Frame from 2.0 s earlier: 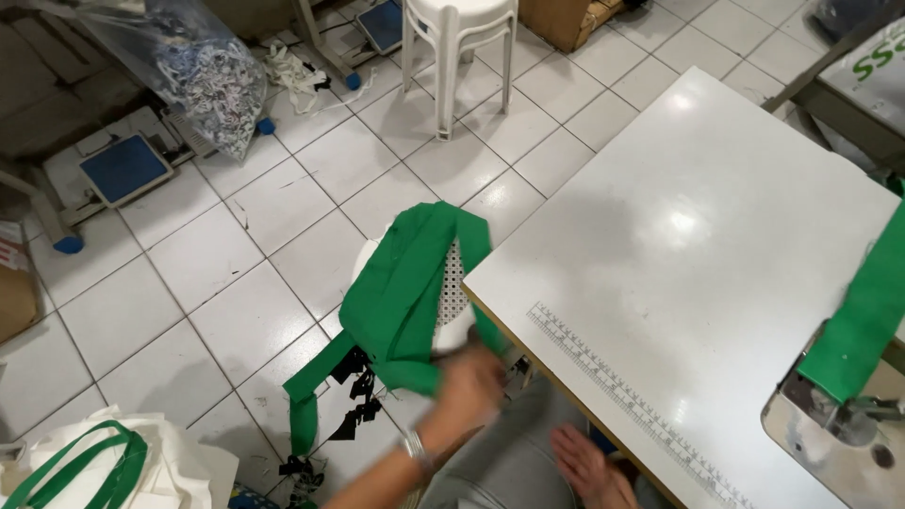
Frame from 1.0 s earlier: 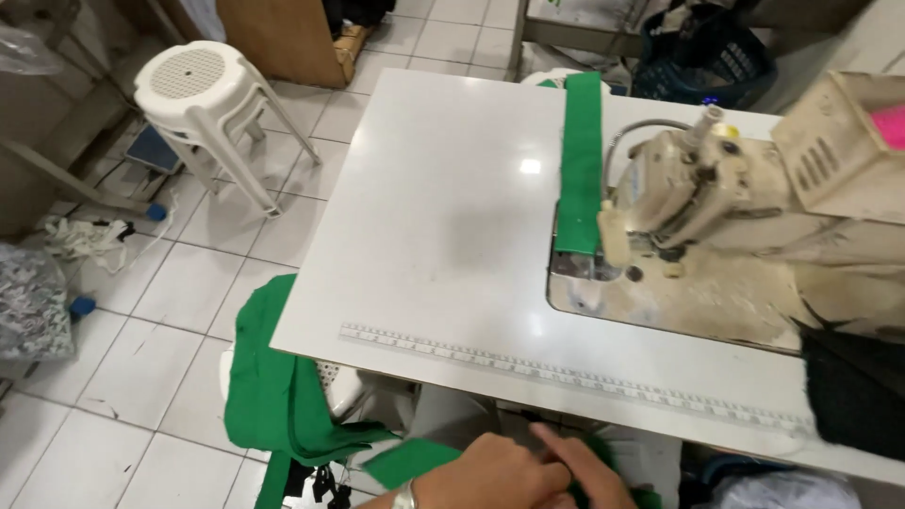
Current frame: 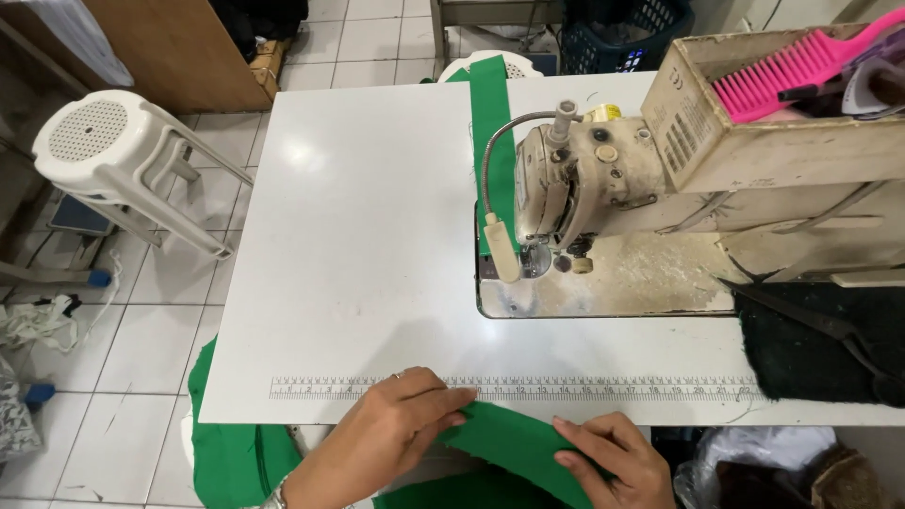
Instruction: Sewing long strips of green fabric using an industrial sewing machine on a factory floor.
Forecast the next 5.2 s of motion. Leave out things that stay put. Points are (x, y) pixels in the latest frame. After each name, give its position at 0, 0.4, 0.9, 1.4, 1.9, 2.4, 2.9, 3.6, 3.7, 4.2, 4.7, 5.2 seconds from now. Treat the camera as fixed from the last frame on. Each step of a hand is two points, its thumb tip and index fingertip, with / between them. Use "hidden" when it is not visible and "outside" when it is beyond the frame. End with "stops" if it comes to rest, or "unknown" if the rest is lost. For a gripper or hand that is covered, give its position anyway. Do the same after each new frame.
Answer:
long green fabric strip: (512, 441) (499, 399) (510, 397) (511, 371) (519, 375) (511, 338) (509, 354) (509, 326) (510, 323) (510, 332) (509, 325) (507, 308)
left hand: (456, 418)/(477, 394) (488, 310)/(484, 319) (528, 334)/(522, 299) (533, 309)/(516, 296) (512, 309)/(515, 311) (534, 391)/(541, 389) (531, 435)/(533, 438) (535, 355)/(523, 318) (533, 338)/(518, 306) (538, 419)/(547, 415) (536, 435)/(538, 437) (538, 387)/(529, 338)
right hand: (561, 453)/(558, 417) (536, 439)/(531, 410) (536, 430)/(523, 414) (537, 397)/(525, 385) (541, 335)/(525, 323) (540, 303)/(521, 283) (536, 410)/(519, 392) (524, 355)/(533, 351) (529, 340)/(530, 333) (529, 307)/(521, 295) (539, 408)/(527, 391) (534, 388)/(525, 373)

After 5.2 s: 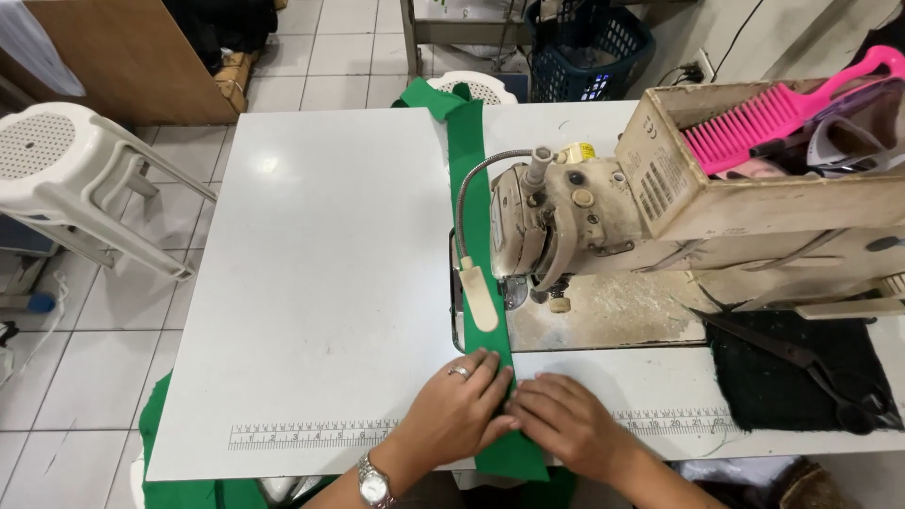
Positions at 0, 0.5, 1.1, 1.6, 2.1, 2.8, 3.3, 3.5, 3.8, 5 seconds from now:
long green fabric strip: (489, 339) (498, 356) (490, 348) (488, 347) (494, 346) (491, 356) (491, 364) (496, 359) (495, 344) (493, 340)
left hand: (523, 423)/(511, 370) (499, 334)/(492, 317) (531, 480)/(533, 472) (536, 464)/(522, 419) (516, 366)/(504, 332) unknown
right hand: (518, 424)/(509, 408) (509, 346)/(506, 341) (514, 342)/(498, 333) (523, 454)/(514, 427) (511, 367)/(508, 364) (512, 335)/(502, 331) (510, 426)/(496, 418) (523, 434)/(504, 417) (529, 449)/(508, 428) (509, 328)/(503, 327)

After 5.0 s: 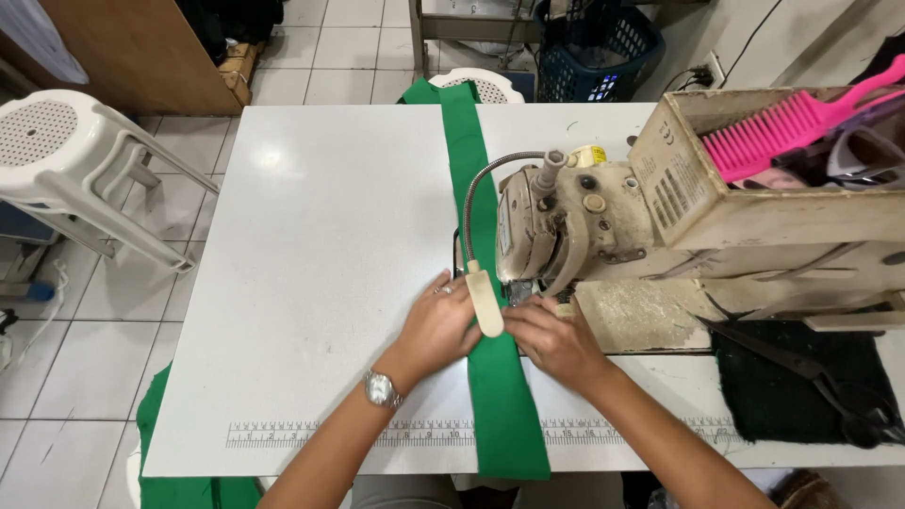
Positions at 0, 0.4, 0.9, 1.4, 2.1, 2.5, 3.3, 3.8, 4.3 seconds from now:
long green fabric strip: (493, 342) (487, 334) (495, 338) (497, 306) (486, 327) (483, 321) (492, 273) (484, 252) (479, 216)
left hand: (484, 324)/(485, 294) (546, 501)/(524, 475) (558, 499)/(538, 461) (521, 377)/(508, 346) (523, 466)/(526, 454) (489, 462)/(490, 473) (516, 420)/(522, 392) (511, 375)/(502, 365) (488, 310)/(490, 298)
right hand: (510, 331)/(504, 329) (515, 329)/(502, 317) (538, 470)/(516, 441) (514, 385)/(511, 384) (519, 330)/(501, 314) (512, 356)/(496, 352) (528, 425)/(528, 420) (515, 382)/(511, 371) (514, 323)/(509, 323)

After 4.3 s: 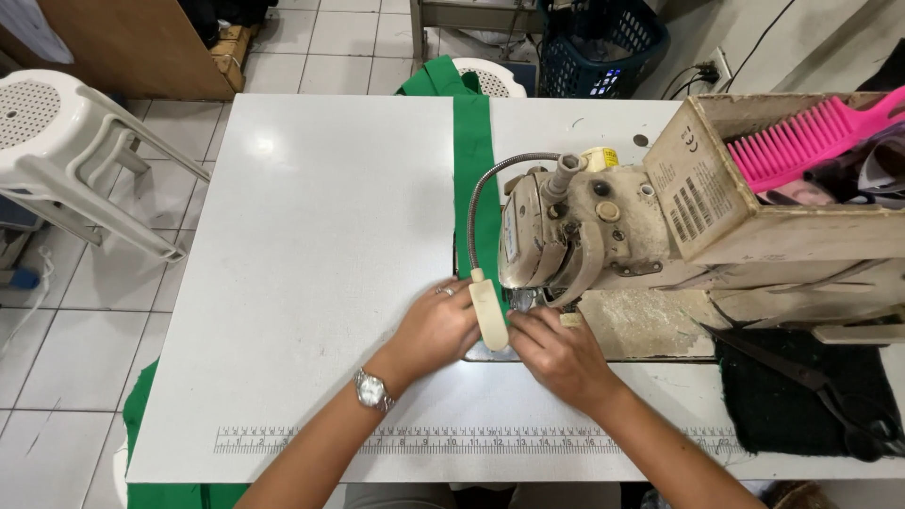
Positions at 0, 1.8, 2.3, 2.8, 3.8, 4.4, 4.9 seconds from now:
long green fabric strip: (481, 219) (475, 199) stops
long green fabric strip: hidden outside outside outside outside (492, 449) (500, 449)
left hand: (488, 321)/(491, 307) outside outside outside outside/(447, 498) (477, 352)/(496, 346) (496, 352)/(503, 351)

